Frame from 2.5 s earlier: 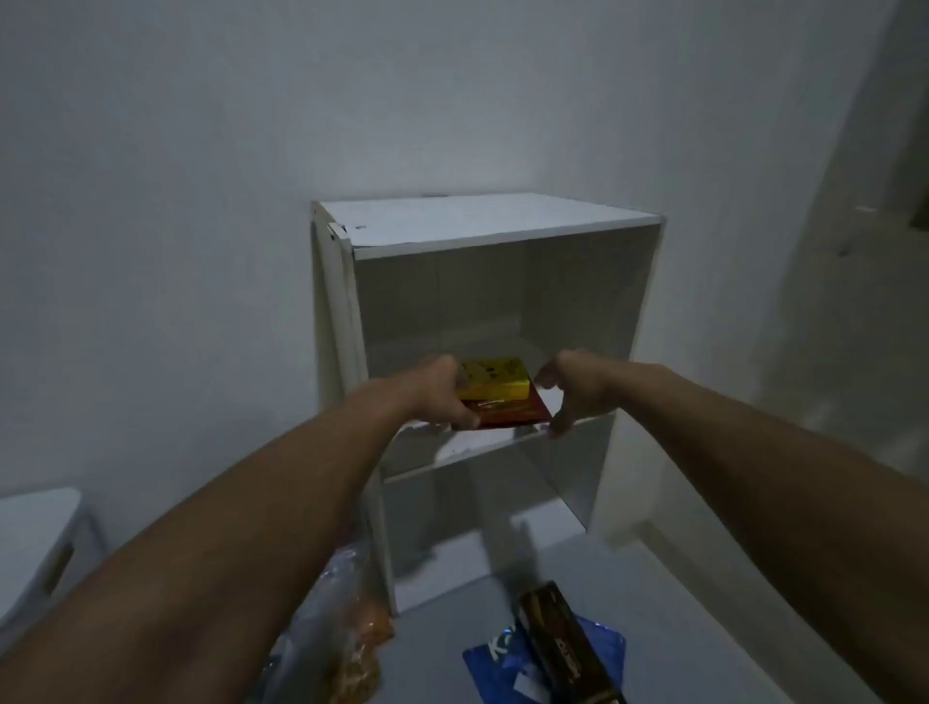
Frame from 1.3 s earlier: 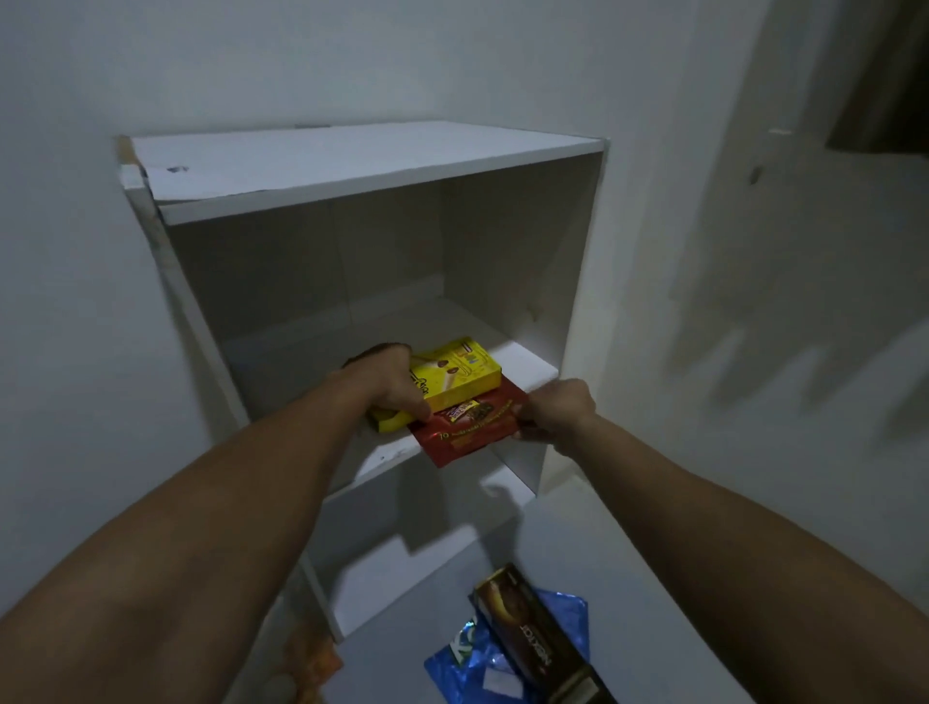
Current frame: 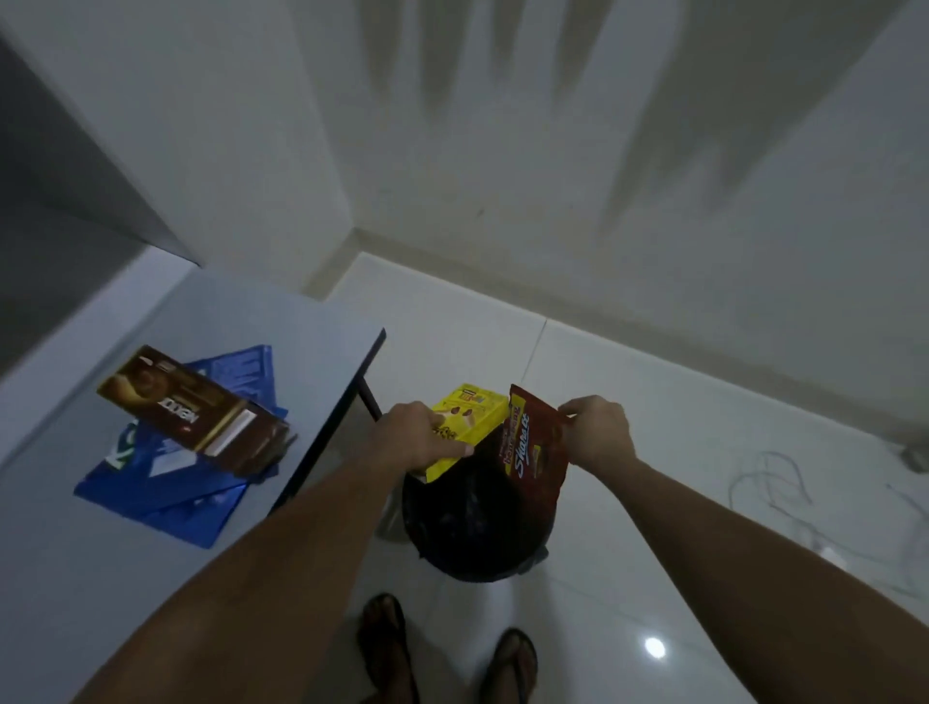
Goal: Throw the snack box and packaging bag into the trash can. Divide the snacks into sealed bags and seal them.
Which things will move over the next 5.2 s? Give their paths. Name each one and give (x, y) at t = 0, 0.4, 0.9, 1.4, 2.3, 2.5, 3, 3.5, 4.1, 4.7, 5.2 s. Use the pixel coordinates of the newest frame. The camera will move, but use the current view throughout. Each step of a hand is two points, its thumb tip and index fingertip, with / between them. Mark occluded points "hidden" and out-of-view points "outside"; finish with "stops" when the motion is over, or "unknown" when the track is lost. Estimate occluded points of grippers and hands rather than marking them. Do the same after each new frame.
yellow snack box: (457, 427) (464, 465) (464, 514) hidden hidden hidden hidden hidden hidden hidden hidden
red packaging bag: (534, 456) (519, 490) (467, 515) (467, 515) (467, 515) (467, 515) (467, 515) (467, 515) hidden hidden hidden
brown Nextar snack box: (196, 412) (196, 412) (196, 412) (196, 412) (233, 394) (323, 355) (517, 435) (505, 501) (486, 525) (486, 525) hidden
blue packaging bags: (181, 457) (181, 457) (181, 457) (181, 457) (248, 456) (297, 436) (440, 459) (472, 494) (460, 505) (460, 505) hidden
left hand: (477, 450)/(438, 426) (479, 484)/(448, 456) (443, 453)/(407, 421) (126, 442)/(141, 436) (168, 471)/(160, 466) (220, 454)/(208, 446) (408, 468)/(409, 476) (469, 497)/(434, 482) (345, 482)/(309, 477) outside outside
right hand: (559, 423)/(553, 426) (537, 468)/(531, 466) (492, 422)/(495, 403) (252, 411)/(275, 375) (201, 474)/(243, 409) (288, 432)/(332, 381) (508, 492)/(541, 462) (499, 510)/(533, 498) (413, 467)/(432, 420) outside outside

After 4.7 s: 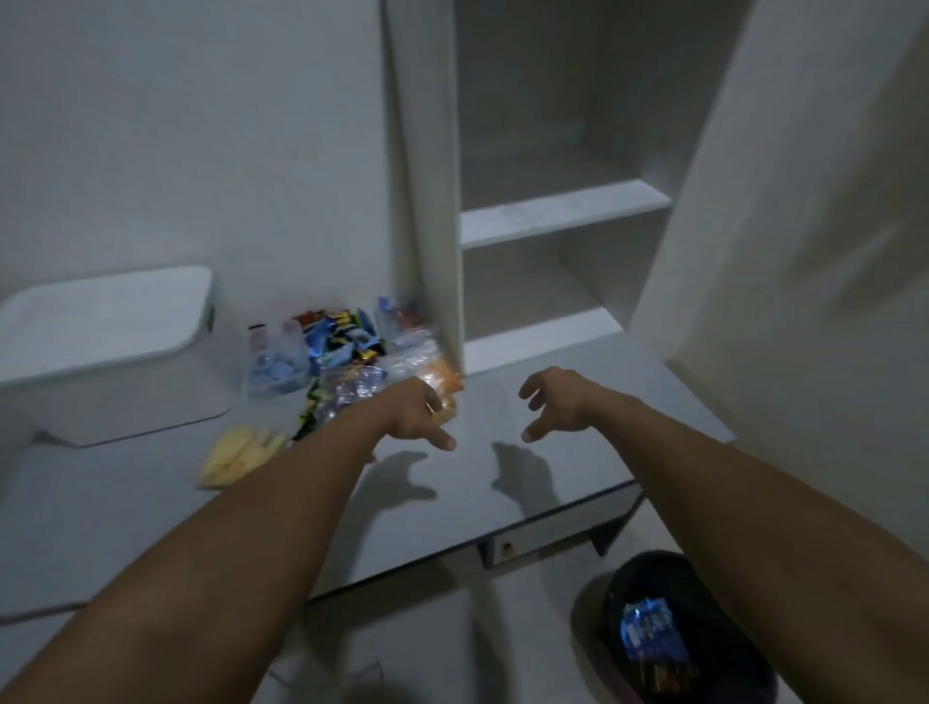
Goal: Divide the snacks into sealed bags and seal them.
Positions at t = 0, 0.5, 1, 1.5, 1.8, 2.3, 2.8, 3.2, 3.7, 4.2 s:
zip bag of yellow snack sticks: (247, 453) (247, 453) (247, 453) (258, 451) (249, 454) (196, 443) (188, 447) (190, 416) (192, 402) (199, 394)
left hand: (456, 442)/(436, 408) (255, 464)/(236, 446) (224, 448)/(197, 435) (246, 441)/(221, 428) (228, 452)/(220, 429) (171, 402)/(152, 419) (164, 410)/(161, 413) (149, 409)/(145, 415) (153, 379)/(147, 375) (165, 363)/(162, 358)
right hand: (521, 437)/(524, 393) (330, 442)/(335, 406) (276, 415)/(276, 390) (284, 401)/(292, 400) (279, 410)/(285, 406) (222, 394)/(217, 383) (184, 399)/(187, 399) (190, 364)/(198, 369) (184, 350)/(197, 362) (204, 350)/(208, 351)

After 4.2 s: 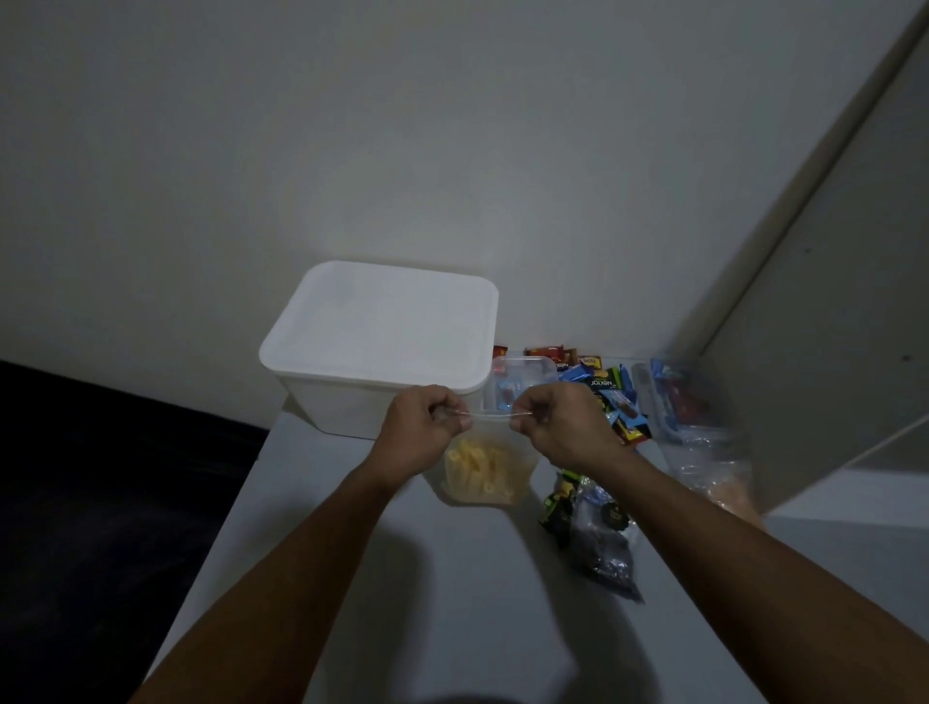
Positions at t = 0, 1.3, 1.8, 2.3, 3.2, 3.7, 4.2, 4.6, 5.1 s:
zip bag of yellow snack sticks: (485, 462) (490, 457) (492, 448) (492, 449) (503, 445) (493, 470) (506, 476) (496, 461) (482, 452)
left hand: (469, 421)/(468, 415) (486, 409)/(484, 401) (495, 407)/(489, 399) (482, 394)/(476, 387) (483, 385)/(481, 428) (489, 429)/(491, 434) (470, 429)/(491, 444) (456, 438)/(458, 439) (448, 427)/(420, 414)
right hand: (512, 417)/(514, 419) (505, 411)/(502, 408) (523, 405)/(517, 407) (527, 410)/(529, 406) (526, 432)/(531, 430) (515, 427)/(516, 430) (537, 431)/(519, 430) (515, 415)/(511, 424) (532, 423)/(528, 378)

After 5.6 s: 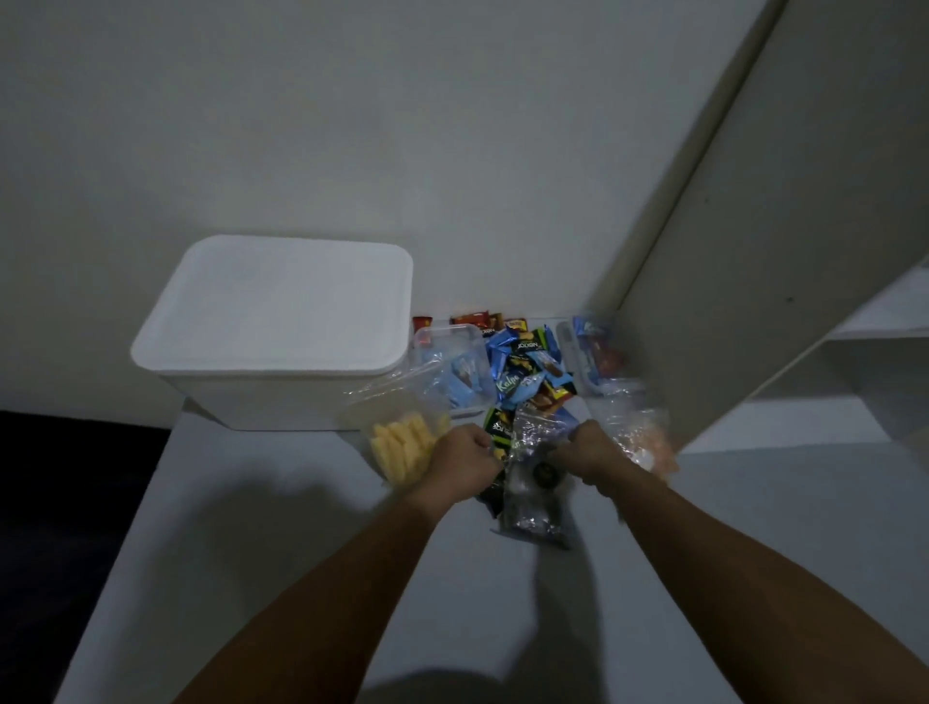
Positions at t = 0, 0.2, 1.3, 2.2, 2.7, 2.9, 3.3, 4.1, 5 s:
zip bag of dark snacks: (537, 479) (534, 479) (516, 489) (522, 469) (509, 477) (504, 467) (496, 473) (488, 458) (502, 454)
left hand: (501, 461)/(497, 448) (522, 473)/(516, 455) (495, 450)/(498, 458) (498, 439)/(503, 428) (500, 436)/(499, 429) (500, 436)/(504, 428) (501, 428)/(502, 422) (494, 417)/(495, 408) (485, 407)/(484, 422)
right hand: (546, 451)/(562, 443) (555, 460)/(569, 454) (535, 464)/(538, 465) (553, 437)/(550, 437) (543, 442)/(537, 431) (533, 443)/(533, 417) (520, 435)/(524, 401) (529, 433)/(528, 389) (534, 433)/(537, 412)

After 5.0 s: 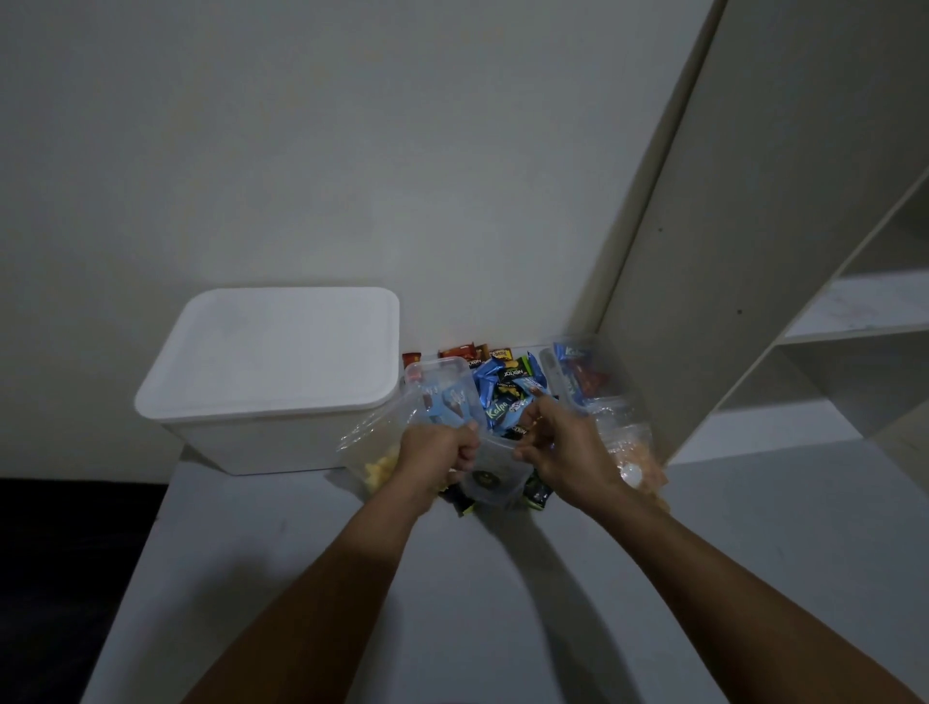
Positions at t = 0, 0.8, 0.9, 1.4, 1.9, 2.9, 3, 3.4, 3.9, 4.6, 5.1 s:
zip bag of dark snacks: (493, 473) (496, 479) (487, 476) (422, 498) (422, 482) stops
zip bag of small golden snacks: (648, 494) (648, 494) (648, 494) hidden hidden (631, 496) (631, 496) (605, 477) (594, 493) (577, 476) (576, 465)
left hand: (475, 429)/(475, 444) (461, 449)/(474, 460) (448, 451)/(453, 447) (392, 468)/(391, 468) (390, 467)/(385, 474) (610, 487)/(606, 470) (615, 484)/(602, 458) (598, 429)/(584, 439) (577, 478)/(564, 455) (553, 443)/(558, 445) (566, 436)/(568, 430)
right hand: (523, 451)/(522, 430) (511, 453)/(510, 437) (510, 451)/(503, 435) (435, 448)/(435, 416) (443, 424)/(440, 413) (644, 454)/(658, 450) (646, 458)/(659, 451) (623, 475)/(632, 473) (614, 472)/(616, 481) (601, 459)/(601, 454) (595, 442)/(598, 446)

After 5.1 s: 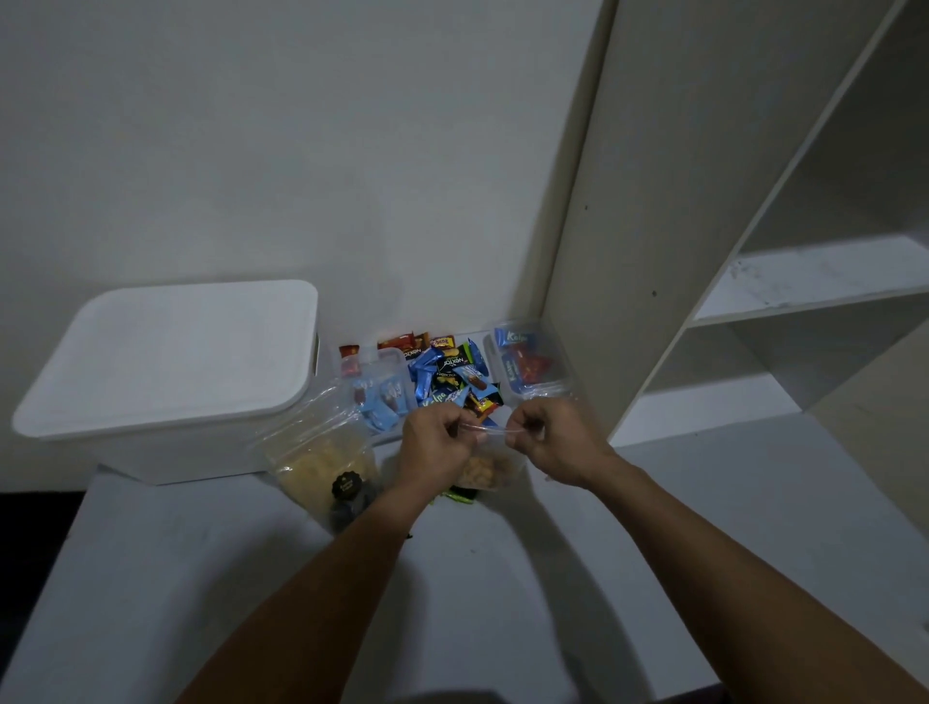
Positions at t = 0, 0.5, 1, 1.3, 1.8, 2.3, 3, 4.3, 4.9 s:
zip bag of small golden snacks: (489, 462) (488, 464) (480, 467) (485, 462) (462, 470) (462, 463) (473, 466) (391, 522) (381, 511)
left hand: (480, 431)/(482, 425) (479, 427)/(482, 421) (475, 422)/(481, 420) (485, 430)/(489, 426) (471, 429)/(470, 426) (445, 419)/(434, 415) (453, 432)/(456, 433) (357, 517)/(356, 511) (355, 503)/(354, 511)
right hand: (510, 436)/(513, 440) (508, 428)/(507, 435) (503, 433)/(505, 441) (494, 430)/(496, 436) (492, 436)/(495, 439) (492, 431)/(493, 430) (491, 448)/(491, 443) (398, 466)/(396, 470) (401, 465)/(390, 469)

